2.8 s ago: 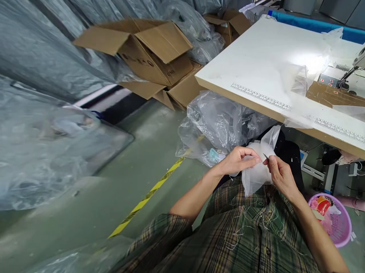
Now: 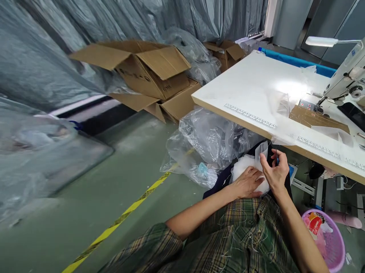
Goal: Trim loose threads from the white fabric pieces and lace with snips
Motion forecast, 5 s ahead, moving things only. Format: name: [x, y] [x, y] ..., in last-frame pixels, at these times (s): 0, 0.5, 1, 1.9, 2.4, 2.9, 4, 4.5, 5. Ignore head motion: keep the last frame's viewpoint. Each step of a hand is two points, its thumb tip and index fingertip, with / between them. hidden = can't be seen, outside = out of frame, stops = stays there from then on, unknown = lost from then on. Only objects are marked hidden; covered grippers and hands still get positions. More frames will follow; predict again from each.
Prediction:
blue-handled thread snips: [277, 159] [272, 162] [278, 166] [298, 176] [292, 175] [271, 156] [262, 167] [268, 203] [279, 184]
sheer white fabric piece: [262, 152] [261, 154] [261, 153] [280, 169] [274, 168] [257, 173] [247, 178] [248, 203] [254, 179]
left hand: [263, 194]/[263, 179] [259, 179]/[258, 176] [262, 162]/[262, 166] [280, 161]/[272, 164] [278, 160]/[274, 162] [266, 162]/[265, 165] [259, 175]/[253, 175] [251, 202]/[251, 201] [255, 161]/[258, 155]
right hand: [263, 153]/[270, 150] [267, 156]/[265, 156] [268, 158]/[267, 158] [285, 173]/[280, 172] [297, 165]/[278, 167] [271, 150]/[264, 161] [261, 164]/[262, 179] [250, 205]/[257, 210] [268, 181]/[269, 185]

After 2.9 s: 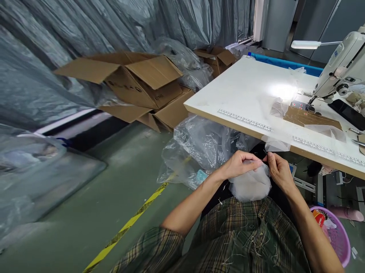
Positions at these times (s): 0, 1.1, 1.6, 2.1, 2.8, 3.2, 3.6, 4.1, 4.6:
blue-handled thread snips: [268, 158] [259, 170] [268, 206] [278, 185] [287, 159] [286, 169] [301, 169] [300, 169] [268, 172]
sheer white fabric piece: [254, 176] [245, 182] [248, 207] [253, 182] [252, 184] [252, 184] [252, 184] [252, 184] hidden
sheer white fabric piece: [277, 141] [277, 141] [277, 141] [277, 141] [278, 141] [278, 142] [280, 143] [281, 144] [248, 172]
left hand: [263, 164]/[262, 167] [257, 178]/[251, 179] [250, 206]/[251, 205] [253, 163]/[255, 158] [261, 179]/[264, 168] [271, 150]/[262, 146] [275, 142]/[275, 146] [284, 148]/[282, 146] [242, 174]/[239, 175]
right hand: [267, 152]/[262, 163] [258, 167]/[260, 182] [250, 209]/[258, 214] [267, 182]/[269, 187] [277, 150]/[274, 153] [278, 162]/[277, 168] [292, 161]/[289, 166] [295, 160]/[290, 161] [261, 166]/[256, 169]

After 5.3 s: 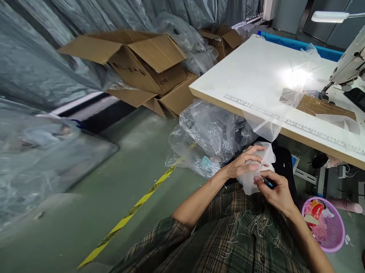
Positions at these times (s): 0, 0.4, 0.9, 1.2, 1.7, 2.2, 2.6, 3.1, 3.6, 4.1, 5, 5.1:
blue-handled thread snips: [268, 182] [268, 178] [260, 166] [258, 163] [260, 166] [276, 187] [277, 174] [281, 152] [285, 158] [272, 182] [260, 163] [261, 161]
sheer white fabric piece: [254, 174] [252, 183] [247, 177] [247, 176] [246, 176] [248, 183] [254, 169] [254, 165] [254, 165] hidden hidden hidden
sheer white fabric piece: [265, 129] [265, 129] [265, 129] [265, 129] [265, 129] [265, 129] [265, 129] [266, 144] [262, 150] [253, 162] [252, 170] [252, 170]
left hand: [261, 168]/[265, 168] [258, 169]/[257, 167] [255, 166]/[257, 167] [257, 167]/[258, 168] [258, 168]/[257, 170] [249, 184]/[255, 176] [256, 158]/[259, 156] [264, 185]/[269, 173] [265, 185]/[268, 172] [252, 164]/[260, 158] [258, 164]/[257, 166] [258, 164]/[257, 167]
right hand: [255, 180]/[253, 183] [257, 174]/[255, 178] [260, 162]/[262, 180] [258, 161]/[259, 175] [260, 162]/[260, 175] [263, 186]/[265, 192] [268, 171]/[269, 175] [265, 146]/[275, 146] [277, 152]/[276, 154] [260, 176]/[256, 176] [261, 160]/[262, 175] [261, 158]/[259, 172]

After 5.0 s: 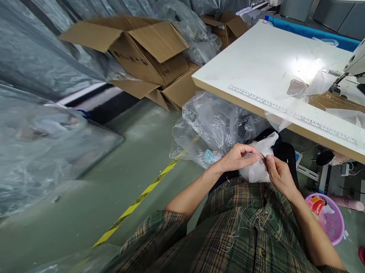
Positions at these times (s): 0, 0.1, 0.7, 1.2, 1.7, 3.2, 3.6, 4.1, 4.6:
blue-handled thread snips: [265, 159] [265, 156] [271, 160] [283, 170] [282, 147] [308, 162] [312, 161] [310, 162] [309, 163]
sheer white fabric piece: [271, 139] [271, 139] [271, 139] [271, 139] [274, 134] [319, 159] [326, 157] [321, 161] [325, 163]
left hand: [262, 159]/[261, 161] [263, 159]/[261, 162] [263, 160]/[262, 163] [261, 162]/[261, 158] [267, 136]/[267, 124] [293, 156]/[301, 148] [300, 159]/[304, 147] [294, 153]/[298, 154] [295, 153]/[291, 157]
right hand: [265, 155]/[266, 170] [265, 153]/[263, 167] [263, 161]/[262, 166] [274, 165]/[275, 169] [276, 141]/[271, 139] [296, 156]/[290, 156] [300, 153]/[296, 156] [300, 154]/[296, 156] [301, 155]/[293, 159]

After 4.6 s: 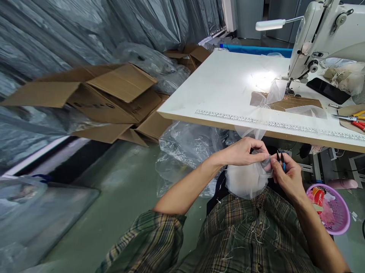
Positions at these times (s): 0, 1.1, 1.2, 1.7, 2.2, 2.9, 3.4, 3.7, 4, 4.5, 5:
blue-handled thread snips: [281, 162] [276, 162] [276, 165] [277, 165] [254, 142] [245, 152] [248, 152] [263, 173] [270, 171] [282, 167] [263, 175]
sheer white fabric piece: [265, 165] [260, 165] [257, 162] [250, 166] [238, 167] [234, 172] [235, 176] [241, 183] [242, 178] [242, 178] hidden
sheer white fabric piece: [251, 126] [251, 126] [251, 126] [251, 126] [251, 126] [251, 126] [251, 126] [251, 126] [251, 126] [222, 145] [246, 171]
left hand: [267, 156]/[266, 160] [267, 160]/[266, 164] [262, 154]/[262, 154] [260, 154]/[266, 151] [241, 142]/[245, 144] [242, 151]/[244, 156] [246, 156]/[246, 162] [251, 169]/[251, 168] [248, 141]/[236, 136] [213, 158]/[220, 157] [248, 177]/[246, 169]
right hand: [271, 157]/[269, 162] [268, 161]/[267, 166] [265, 164]/[269, 172] [267, 164]/[267, 174] [254, 137]/[251, 153] [243, 148]/[251, 161] [245, 152]/[248, 163] [250, 173]/[257, 179] [258, 172]/[265, 172] [270, 163]/[271, 168] [249, 175]/[249, 175]

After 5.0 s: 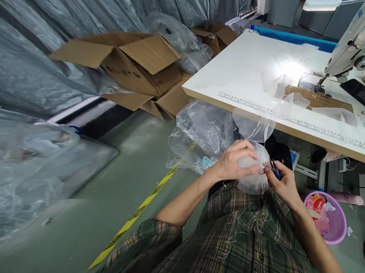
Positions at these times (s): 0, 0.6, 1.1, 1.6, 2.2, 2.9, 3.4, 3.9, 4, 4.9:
blue-handled thread snips: [275, 171] [276, 158] [257, 144] [256, 147] [277, 155] [282, 158] [278, 163] [277, 163] [276, 168] [267, 165]
sheer white fabric piece: [255, 163] [256, 167] [251, 166] [251, 168] [254, 168] [259, 167] [258, 167] [252, 170] stops
left hand: [261, 169]/[259, 161] [265, 148]/[262, 150] [256, 146]/[256, 152] [257, 147]/[253, 154] [258, 150]/[252, 145] [269, 161]/[269, 162] [265, 156]/[263, 156] [266, 165]/[264, 167] [265, 162]/[260, 164] [263, 164]/[261, 167]
right hand: [261, 167]/[260, 168] [279, 150]/[269, 163] [256, 140]/[261, 155] [254, 144]/[260, 157] [265, 154]/[265, 158] [265, 165]/[268, 154] [263, 164]/[265, 152] [263, 165]/[264, 155] [266, 166]/[263, 166] [265, 163]/[266, 175]

